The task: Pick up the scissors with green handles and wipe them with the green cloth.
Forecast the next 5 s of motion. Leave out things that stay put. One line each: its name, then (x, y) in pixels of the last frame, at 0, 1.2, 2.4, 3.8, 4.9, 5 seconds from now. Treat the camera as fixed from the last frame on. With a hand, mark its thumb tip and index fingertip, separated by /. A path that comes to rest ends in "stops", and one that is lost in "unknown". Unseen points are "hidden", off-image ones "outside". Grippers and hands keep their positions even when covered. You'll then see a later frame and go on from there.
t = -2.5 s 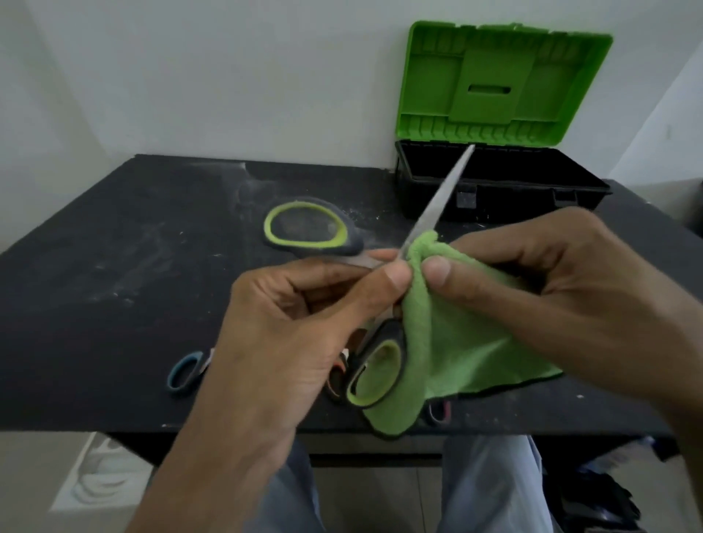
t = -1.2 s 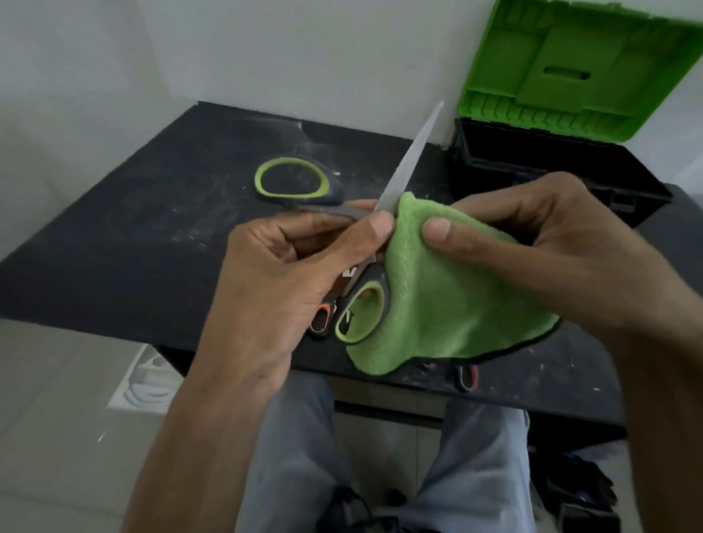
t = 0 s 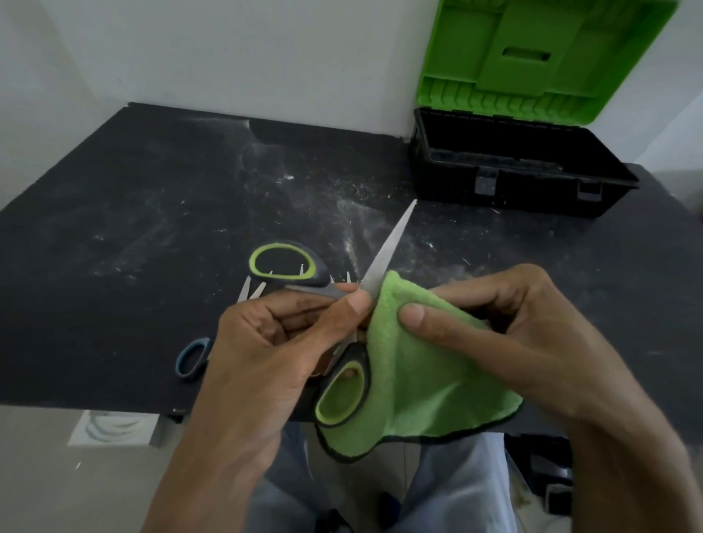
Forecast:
green-handled scissors: (360, 295) (387, 269) (370, 285) (374, 283) (333, 275) (354, 277)
green cloth: (417, 374) (439, 358) (474, 367) (447, 351) (441, 350) (436, 350)
left hand: (373, 305)/(372, 290) (407, 282)/(408, 276) (409, 322)/(386, 285) (399, 325)/(385, 288) (360, 308)/(350, 271) (393, 314)/(369, 275)
right hand: (416, 314)/(392, 316) (432, 290)/(406, 300) (493, 315)/(469, 299) (452, 270)/(422, 292) (449, 303)/(430, 282) (440, 296)/(419, 285)

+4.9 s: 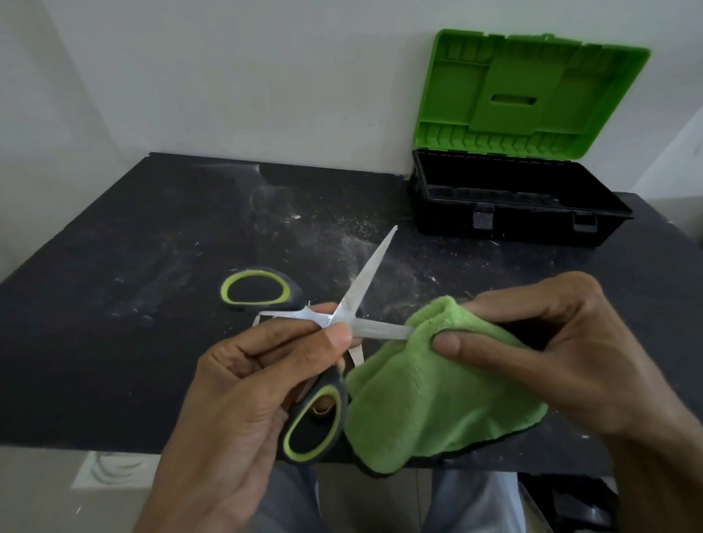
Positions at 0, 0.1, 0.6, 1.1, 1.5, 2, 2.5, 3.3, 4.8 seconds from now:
green-handled scissors: (337, 322) (356, 323) (373, 331) (354, 331) (357, 327) (344, 318) (327, 315) (375, 314) (333, 317)
green cloth: (439, 390) (435, 390) (428, 393) (449, 430) (437, 417) (440, 426) (449, 408) (429, 376) (468, 372)
left hand: (361, 354)/(353, 316) (392, 358)/(370, 320) (390, 367)/(391, 331) (368, 371)/(360, 331) (393, 364)/(372, 327) (355, 341)/(350, 313) (336, 333)/(334, 316) (392, 337)/(376, 316) (345, 337)/(336, 326)
right hand: (445, 345)/(427, 325) (437, 339)/(417, 327) (411, 313)/(417, 358) (428, 324)/(419, 381) (412, 331)/(412, 372) (421, 342)/(429, 390) (436, 332)/(429, 359) (419, 312)/(398, 345) (495, 313)/(452, 328)

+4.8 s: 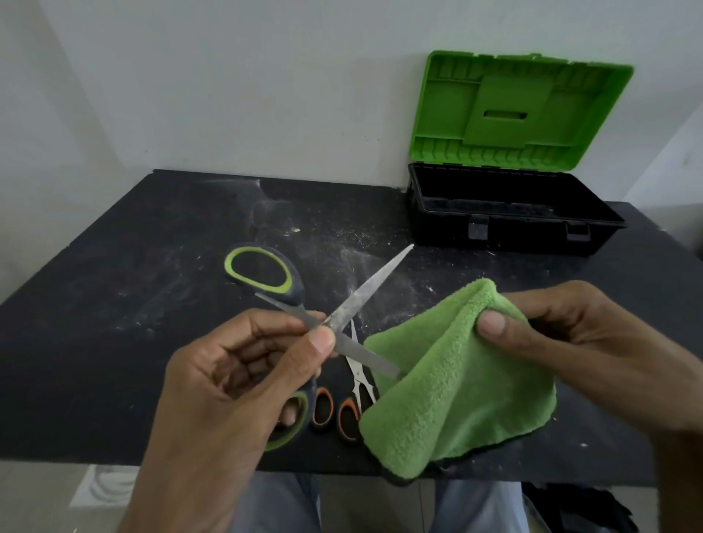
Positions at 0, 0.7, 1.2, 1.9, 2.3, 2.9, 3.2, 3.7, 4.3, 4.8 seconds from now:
green-handled scissors: (328, 327) (344, 331) (325, 327) (339, 342) (366, 367) (399, 364) (395, 362) (394, 348) (389, 358) (378, 351)
green cloth: (459, 379) (445, 398) (442, 444) (493, 349) (470, 379) (439, 421) (449, 421) (447, 397) (453, 408) (467, 399)
left hand: (340, 346)/(331, 336) (355, 348)/(347, 333) (333, 338)/(329, 324) (354, 361)/(340, 346) (392, 387)/(376, 373) (425, 397)/(421, 387) (411, 398)/(411, 378) (409, 378)/(409, 348) (419, 404)/(398, 356) (409, 384)/(391, 349)
right hand: (484, 322)/(443, 337) (440, 338)/(414, 367) (416, 373)/(425, 412) (502, 317)/(469, 314) (460, 338)/(439, 352) (417, 377)/(431, 399) (420, 371)/(442, 401) (424, 343)/(428, 362) (433, 338)/(427, 362) (450, 327)/(439, 354)

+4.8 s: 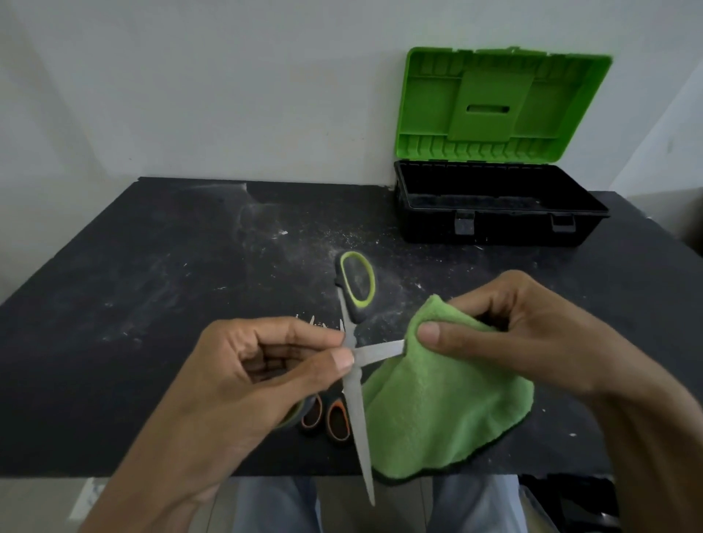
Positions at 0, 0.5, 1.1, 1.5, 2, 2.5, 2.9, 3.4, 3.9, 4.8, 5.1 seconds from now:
green-handled scissors: (351, 352) (369, 340) (369, 341) (359, 329) (363, 322) (355, 298) (362, 299) (353, 305) (357, 297) (332, 287) (358, 289)
green cloth: (445, 396) (444, 375) (428, 392) (466, 371) (474, 367) (471, 340) (474, 347) (471, 348) (477, 351) (491, 324) (471, 322)
left hand: (381, 384)/(365, 349) (381, 364)/(381, 336) (405, 379)/(382, 328) (364, 355)/(363, 323) (379, 342)/(369, 307) (367, 320)/(356, 282) (384, 325)/(370, 286) (355, 323)/(357, 290) (368, 319)/(364, 278) (331, 311)/(335, 272) (360, 305)/(368, 267)
right hand: (426, 325)/(418, 351) (417, 316)/(413, 346) (404, 315)/(410, 346) (461, 300)/(435, 316) (463, 293)/(441, 310) (466, 279)/(432, 286) (466, 282)/(433, 289) (481, 281)/(450, 286) (472, 272)/(440, 290) (520, 266)/(491, 252) (484, 282)/(454, 271)

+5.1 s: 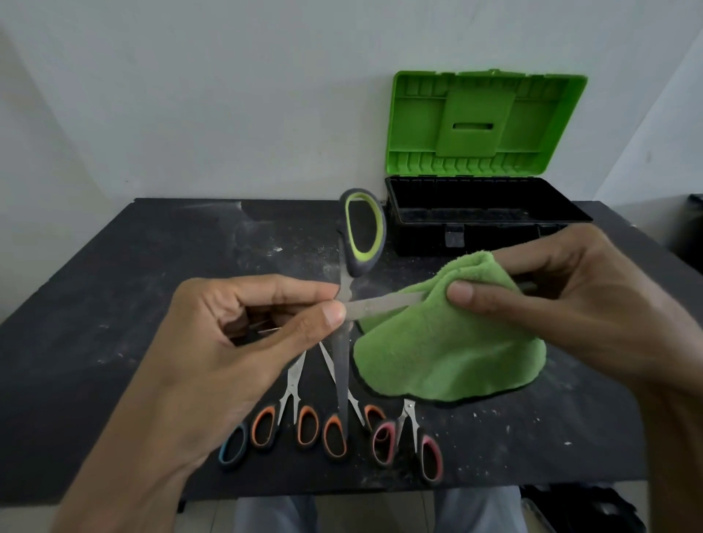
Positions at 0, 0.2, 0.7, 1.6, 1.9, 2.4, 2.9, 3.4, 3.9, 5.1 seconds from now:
green-handled scissors: (346, 308) (347, 317) (339, 311) (334, 308) (349, 313) (354, 300) (353, 285) (349, 291) (337, 289) (355, 308)
green cloth: (456, 335) (465, 356) (454, 334) (456, 345) (466, 364) (455, 353) (452, 339) (456, 343) (452, 324) (437, 384)
left hand: (348, 323)/(356, 286) (350, 334)/(357, 300) (342, 330)/(350, 290) (332, 324)/(339, 285) (347, 329)/(358, 305) (353, 303)/(358, 286) (360, 282)/(243, 219) (353, 301)/(360, 298) (347, 301)/(347, 287) (362, 321)/(364, 314)
right hand: (466, 296)/(439, 287) (459, 290)/(440, 296) (472, 292)/(444, 287) (466, 299)/(430, 292) (433, 302)/(420, 319) (451, 301)/(430, 304) (441, 287)/(433, 284) (439, 298)/(428, 284) (470, 278)/(430, 280) (419, 326)/(399, 325)

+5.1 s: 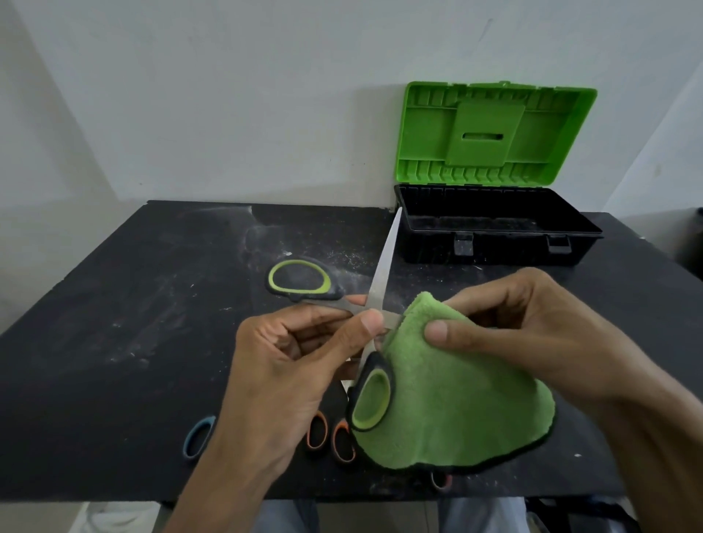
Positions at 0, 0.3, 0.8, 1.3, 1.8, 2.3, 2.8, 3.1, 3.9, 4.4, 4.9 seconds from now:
green-handled scissors: (372, 313) (379, 315) (379, 298) (399, 313) (379, 299) (400, 313) (401, 309) (402, 308) (377, 291) (378, 290) (383, 288)
green cloth: (453, 390) (444, 386) (458, 361) (474, 384) (461, 363) (481, 374) (476, 373) (469, 375) (490, 379) (478, 354) (487, 356)
left hand: (379, 326)/(380, 319) (386, 329)/(388, 312) (385, 310)/(384, 298) (404, 324)/(402, 305) (381, 312)/(386, 301) (405, 331)/(407, 316) (409, 326)/(409, 307) (411, 323)/(407, 306) (400, 312)/(383, 300) (412, 320)/(388, 309) (390, 304)/(390, 293)
right hand: (434, 332)/(415, 331) (427, 327)/(411, 331) (441, 314)/(422, 308) (453, 324)/(436, 319) (451, 309)/(431, 295) (457, 324)/(447, 307) (460, 321)/(445, 320) (442, 318)/(420, 324) (474, 302)/(465, 315) (484, 331)/(466, 305) (489, 315)/(472, 305)

